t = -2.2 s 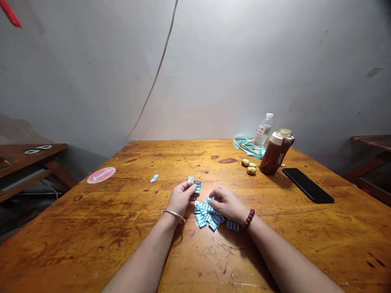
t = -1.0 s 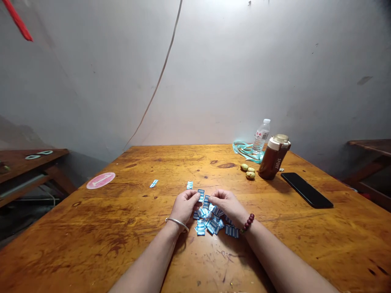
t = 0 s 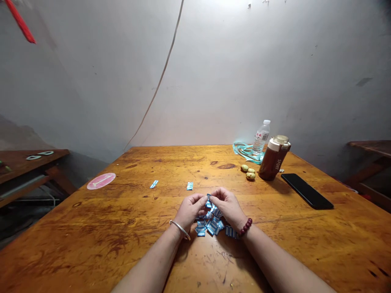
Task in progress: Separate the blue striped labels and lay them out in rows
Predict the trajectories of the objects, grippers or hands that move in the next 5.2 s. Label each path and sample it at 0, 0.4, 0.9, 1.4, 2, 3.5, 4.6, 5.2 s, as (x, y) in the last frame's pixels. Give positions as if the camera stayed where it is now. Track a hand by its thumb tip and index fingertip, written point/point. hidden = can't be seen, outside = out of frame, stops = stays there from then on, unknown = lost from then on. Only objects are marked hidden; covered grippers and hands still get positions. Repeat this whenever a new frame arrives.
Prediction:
small stack of blue striped labels: (208, 199) (208, 200) (197, 194) (199, 194) (203, 197) (208, 199) (209, 198) (197, 194)
left hand: (209, 199)/(211, 201) (210, 200)/(211, 203) (198, 193)/(199, 194) (200, 194)/(200, 195) (205, 196)/(203, 197) (210, 198)/(210, 200) (211, 200)/(212, 197) (199, 192)/(197, 193)
right hand: (210, 197)/(212, 199) (209, 198)/(211, 200) (216, 216)/(214, 214) (215, 217)/(217, 217) (210, 200)/(212, 201) (212, 194)/(213, 200) (212, 195)/(213, 199) (220, 220)/(216, 217)

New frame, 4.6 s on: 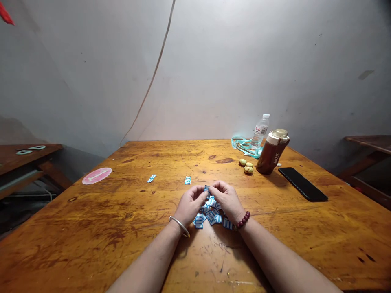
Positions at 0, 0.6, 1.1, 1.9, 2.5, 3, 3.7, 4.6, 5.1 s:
small stack of blue striped labels: (207, 191) (195, 188) (199, 190) (195, 187) (196, 188) (195, 188) (195, 187) (198, 190) (205, 197)
blue striped label: hidden hidden hidden hidden hidden (197, 222) (202, 210) (206, 201) hidden
left hand: (209, 193)/(210, 191) (197, 186)/(195, 187) (200, 189)/(197, 189) (196, 186)/(194, 188) (196, 187)/(194, 188) (196, 187)/(195, 188) (195, 186)/(194, 187) (199, 189)/(197, 189) (207, 193)/(207, 195)
right hand: (210, 188)/(211, 193) (217, 213)/(213, 210) (216, 190)/(218, 191) (223, 196)/(217, 195) (213, 217)/(210, 208) (210, 207)/(209, 206) (207, 203)/(207, 204) (210, 198)/(207, 195) (211, 191)/(206, 192)

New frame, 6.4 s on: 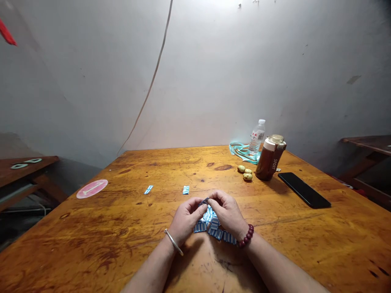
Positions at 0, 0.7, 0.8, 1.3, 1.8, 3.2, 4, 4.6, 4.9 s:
small stack of blue striped labels: (205, 203) (206, 204) (206, 204) (206, 212) (204, 197) (204, 201) stops
left hand: (207, 205)/(209, 206) (205, 208)/(206, 210) (205, 207)/(205, 210) (205, 213)/(204, 216) (204, 201)/(203, 204) (199, 201)/(202, 202) (200, 203)/(202, 203) (202, 203)/(204, 202) (201, 201)/(199, 205)
right hand: (210, 200)/(208, 204) (211, 203)/(210, 206) (211, 204)/(212, 206) (212, 208)/(209, 213) (206, 200)/(206, 202) (209, 201)/(207, 201) stops

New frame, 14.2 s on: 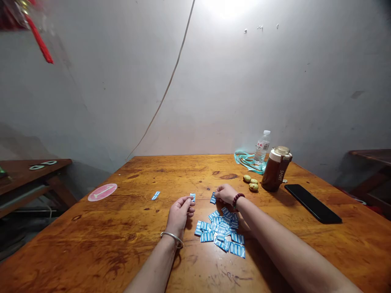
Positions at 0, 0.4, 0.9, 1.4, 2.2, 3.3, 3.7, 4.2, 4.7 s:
blue striped label: hidden hidden hidden hidden (213, 213) (213, 210) (214, 213) (197, 202) (199, 202)
left hand: (193, 198)/(193, 198) (193, 198)/(194, 198) (194, 199)/(195, 199) (206, 211)/(207, 210) (215, 214)/(215, 216) (214, 213)/(211, 217) (215, 214)/(213, 217) (197, 202)/(196, 201) (200, 203)/(197, 201)
right hand: (213, 196)/(216, 197) (211, 195)/(208, 196) (210, 194)/(207, 195) (225, 210)/(222, 210) (218, 215)/(219, 220) (217, 211)/(217, 217) (220, 209)/(220, 219) (227, 203)/(227, 211) (233, 205)/(231, 206)

